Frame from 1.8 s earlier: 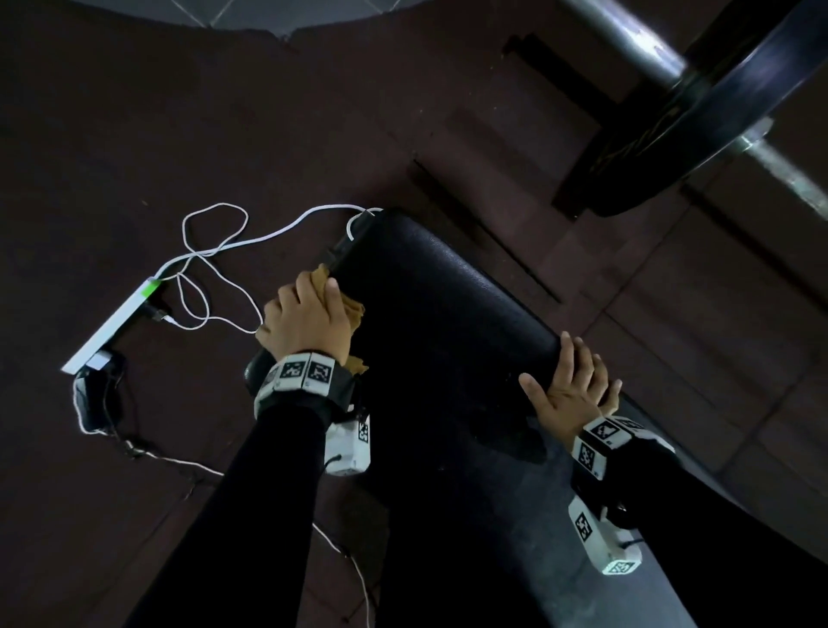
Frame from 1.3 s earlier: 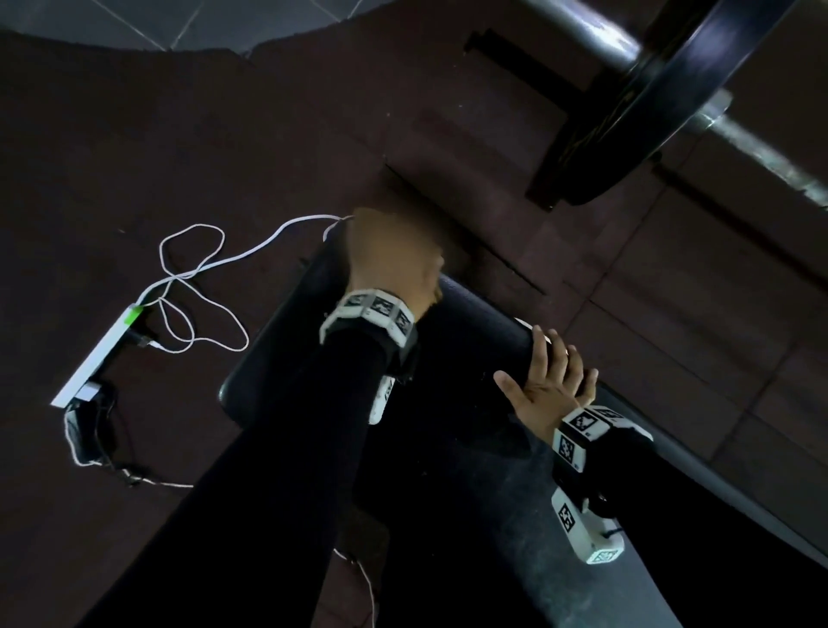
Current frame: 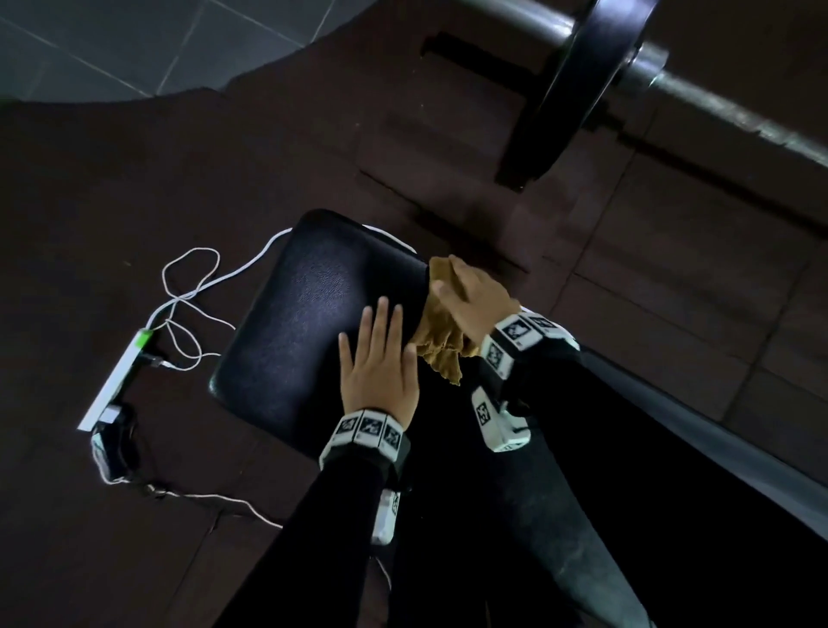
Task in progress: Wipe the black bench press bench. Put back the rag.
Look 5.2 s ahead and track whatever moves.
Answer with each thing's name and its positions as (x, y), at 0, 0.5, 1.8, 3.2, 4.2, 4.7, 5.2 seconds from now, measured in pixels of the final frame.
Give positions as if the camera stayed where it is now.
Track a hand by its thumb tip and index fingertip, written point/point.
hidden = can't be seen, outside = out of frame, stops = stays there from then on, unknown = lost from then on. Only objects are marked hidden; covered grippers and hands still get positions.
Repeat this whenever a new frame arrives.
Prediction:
mustard-brown rag: (442, 319) (547, 373) outside hidden hidden hidden hidden
left hand: (407, 344)/(393, 305) (417, 362)/(397, 323) outside/(706, 498) unknown
right hand: (437, 282)/(452, 253) (545, 337)/(560, 312) outside unknown

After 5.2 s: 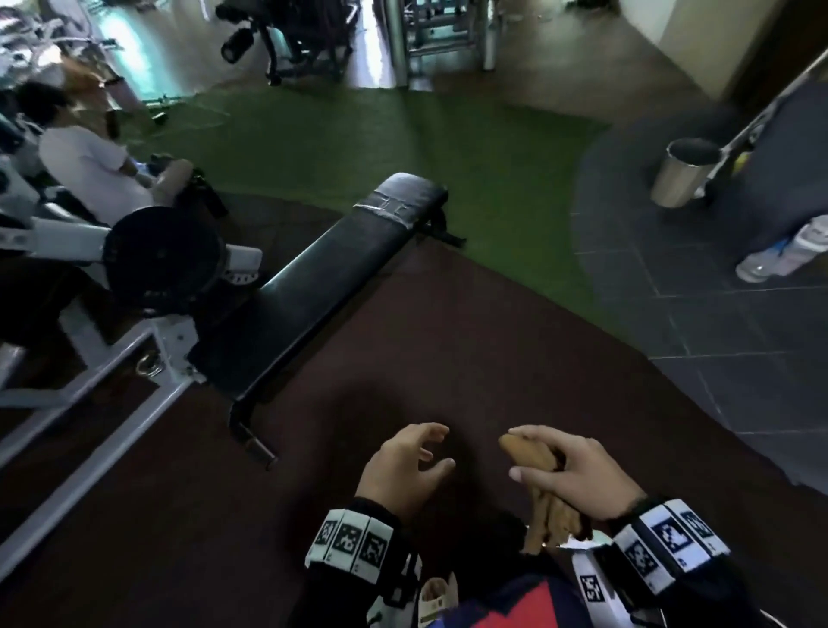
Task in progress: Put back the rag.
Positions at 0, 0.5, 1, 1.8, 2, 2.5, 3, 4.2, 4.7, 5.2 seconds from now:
mustard-brown rag: (543, 492) (587, 294) (633, 193) (736, 104) (777, 93) (826, 62) outside outside outside outside
left hand: (457, 460)/(454, 429) (530, 279)/(532, 266) (582, 176)/(587, 166) (697, 92)/(704, 89) (737, 75)/(743, 73) (788, 51)/(795, 51) outside outside outside outside
right hand: (512, 477)/(507, 437) (563, 286)/(566, 258) (611, 187)/(617, 170) (724, 99)/(737, 87) (764, 85)/(772, 80) (815, 54)/(825, 52) outside outside outside unknown

